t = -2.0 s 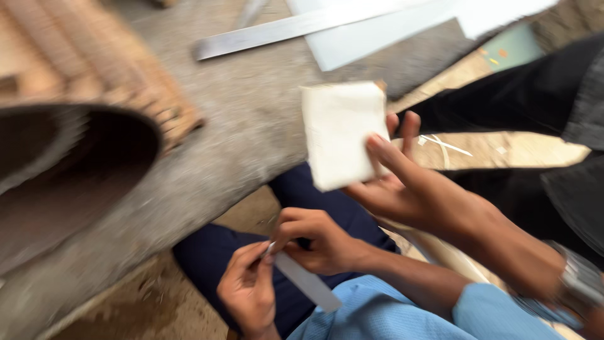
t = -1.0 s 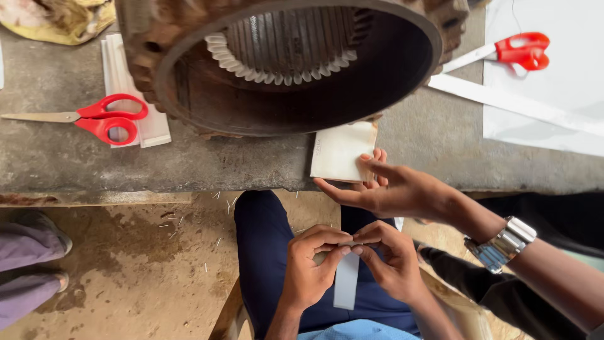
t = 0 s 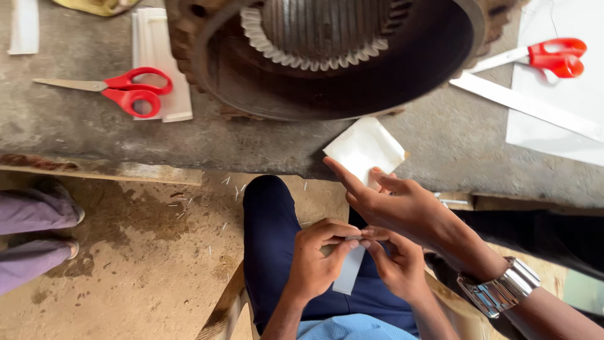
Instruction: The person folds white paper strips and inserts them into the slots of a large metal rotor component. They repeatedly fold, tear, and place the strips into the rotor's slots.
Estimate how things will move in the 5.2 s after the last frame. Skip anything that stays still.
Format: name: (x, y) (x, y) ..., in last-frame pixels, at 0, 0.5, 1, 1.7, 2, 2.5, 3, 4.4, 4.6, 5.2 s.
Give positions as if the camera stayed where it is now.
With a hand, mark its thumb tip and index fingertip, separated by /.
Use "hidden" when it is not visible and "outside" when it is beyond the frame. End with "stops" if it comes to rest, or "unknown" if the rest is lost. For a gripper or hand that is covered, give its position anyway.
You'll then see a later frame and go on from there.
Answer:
white paper strip: (349, 268) (352, 266) (369, 263) (378, 263) (381, 257) (377, 256) (365, 260) (373, 260) (367, 256) (363, 250)
left hand: (357, 240)/(358, 231) (356, 240)/(358, 230) (370, 237)/(373, 228) (329, 262)/(325, 239) (313, 232)/(308, 204) (382, 243)/(379, 221) (356, 228)/(358, 221) (370, 232)/(370, 225) (368, 227)/(369, 221) (367, 226)/(365, 218)
right hand: (366, 242)/(365, 238) (366, 244)/(366, 240) (379, 244)/(381, 237) (395, 232)/(397, 231) (397, 231)/(400, 231) (387, 234)/(392, 232) (379, 234)/(385, 232) (381, 231)/(387, 226) (377, 236)/(385, 223) (376, 229)/(380, 224)

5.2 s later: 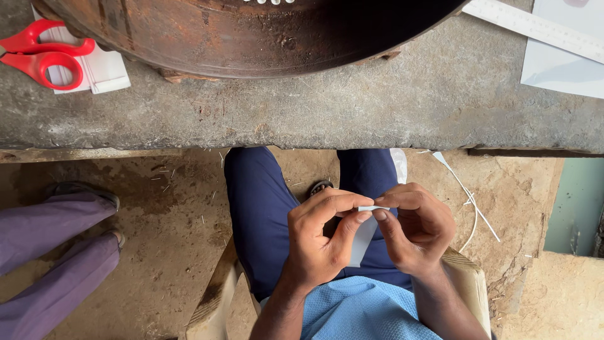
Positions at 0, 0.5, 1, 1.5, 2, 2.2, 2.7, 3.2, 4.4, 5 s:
white paper strip: (364, 235) (360, 237) (359, 236) (361, 231) (363, 224) (357, 217) (364, 230) (364, 232) (357, 221) (357, 222)
left hand: (368, 208)/(366, 200) (365, 205)/(364, 202) (360, 205)/(363, 198) (368, 211)/(364, 195) (357, 204)/(355, 201) (353, 204)/(351, 201) (360, 213)/(356, 206) (367, 218)/(359, 208) (355, 205)/(353, 194) (358, 205)/(355, 203)
right hand: (378, 208)/(382, 202) (376, 210)/(379, 207) (377, 205)/(380, 202) (379, 202)/(383, 201) (375, 204)/(373, 204) (375, 213)/(372, 202) (378, 208)/(378, 206) (375, 210)/(379, 207) (367, 202)/(371, 199) (372, 203)/(374, 200)

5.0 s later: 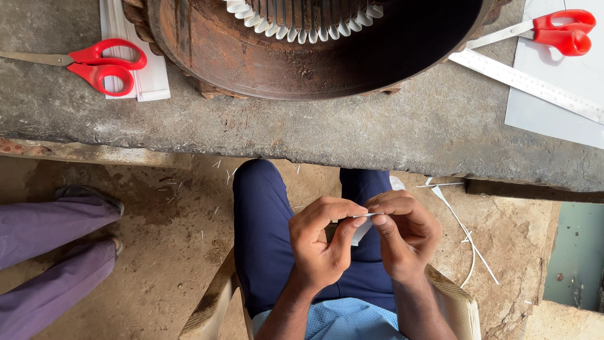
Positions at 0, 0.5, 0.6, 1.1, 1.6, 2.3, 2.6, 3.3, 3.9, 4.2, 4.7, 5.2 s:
white paper strip: (361, 229) (376, 239) (373, 242) (393, 261) (389, 154) (368, 163) (370, 164) (366, 164) (370, 160) (369, 161) (364, 157) (366, 157)
steel ruler: (538, 88) (538, 88) (538, 88) (538, 88) (569, 108) (572, 117) (561, 159) (542, 160) (534, 155) (541, 152) (544, 162) (537, 159)
left hand: (363, 212)/(361, 209) (343, 228)/(343, 224) (337, 236)/(337, 229) (377, 246)/(373, 238) (451, 202)/(453, 196) (407, 188)/(424, 171) (411, 192)/(424, 173) (416, 193)/(419, 177) (424, 177)/(404, 182) (421, 171)/(408, 181) (410, 184)/(418, 175) (412, 185)/(419, 174)
right hand: (375, 214)/(377, 211) (385, 237)/(380, 233) (387, 241)/(383, 238) (412, 249)/(402, 249) (500, 85)/(503, 73) (448, 86)/(451, 66) (444, 154)/(431, 142) (444, 166)/(430, 157) (442, 153)/(430, 147) (451, 150)/(439, 143) (445, 150)/(440, 149) (434, 150)/(431, 145)

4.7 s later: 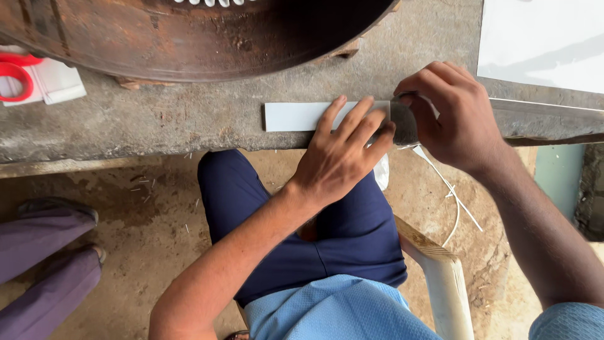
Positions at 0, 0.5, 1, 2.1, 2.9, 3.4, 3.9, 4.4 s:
white paper strip: (327, 116) (330, 117) (331, 122) (331, 124) (327, 109) (329, 165) (319, 123) (311, 104)
steel ruler: (524, 109) (512, 103) (501, 88) (493, 89) (546, 84) (548, 89) (550, 94) (552, 99)
left hand: (379, 141)/(386, 130) (381, 142)/(387, 129) (376, 141)/(379, 127) (378, 146)/(381, 129) (372, 155)/(378, 148) (372, 210)/(385, 207) (272, 150)/(276, 144) (396, 164)/(372, 84)
right hand: (412, 98)/(405, 98) (400, 100)/(396, 95) (419, 121)/(394, 113) (404, 119)/(395, 115) (411, 77)/(406, 73) unknown

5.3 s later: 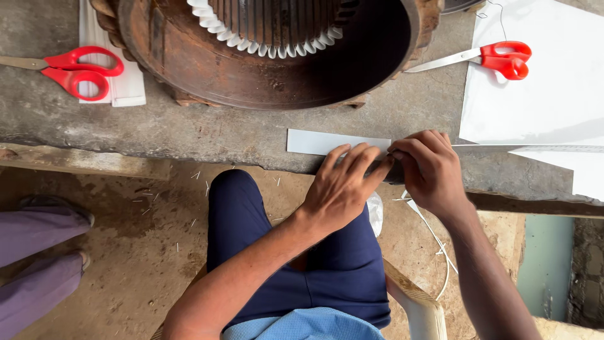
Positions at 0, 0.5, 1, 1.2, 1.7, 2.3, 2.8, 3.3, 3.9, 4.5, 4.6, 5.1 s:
white paper strip: (339, 144) (340, 145) (340, 148) (339, 148) (336, 150) (331, 152) (338, 149) (337, 153) (334, 154) (333, 155) (331, 155) (336, 151)
steel ruler: (514, 146) (522, 145) (546, 151) (545, 153) (533, 157) (514, 160) (492, 155) (478, 143) (470, 139) (470, 134) (469, 127) (462, 123)
right hand: (402, 152)/(395, 147) (404, 152)/(398, 143) (403, 151)/(398, 144) (404, 150)/(398, 144) (395, 153)/(393, 144) (384, 145)/(388, 141) (403, 138)/(394, 133) (406, 138)/(395, 137) (402, 138)/(393, 140) (401, 144)/(389, 139) (401, 148)/(386, 140) (406, 164)/(385, 152)

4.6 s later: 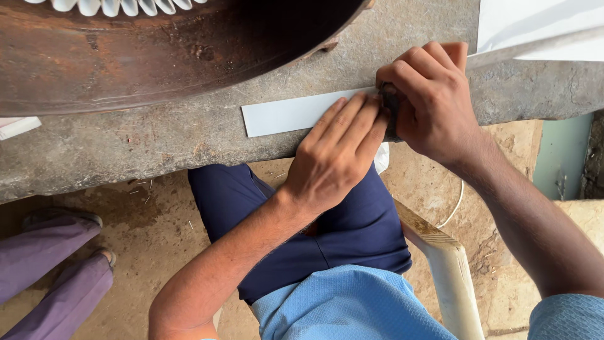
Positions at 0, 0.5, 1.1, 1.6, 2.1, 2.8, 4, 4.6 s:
white paper strip: (312, 111) (318, 107) (323, 99) (271, 206) (286, 292) (312, 244) (258, 22) outside
steel ruler: (519, 50) (505, 45) (538, 48) (487, 102) stops
left hand: (376, 132)/(382, 112) (370, 124)/(373, 111) (375, 151)/(384, 141) (292, 239)/(284, 235) (256, 248)/(257, 238) (263, 215)/(268, 208) (240, 206)/(256, 176) (252, 233)/(268, 202)
right hand: (406, 88)/(385, 80) (414, 109)/(385, 97) (404, 90)/(400, 81) (333, 215)/(335, 204) (293, 253)/(289, 242) (287, 243)/(276, 225) (278, 84)/(230, 27) (249, 27)/outside

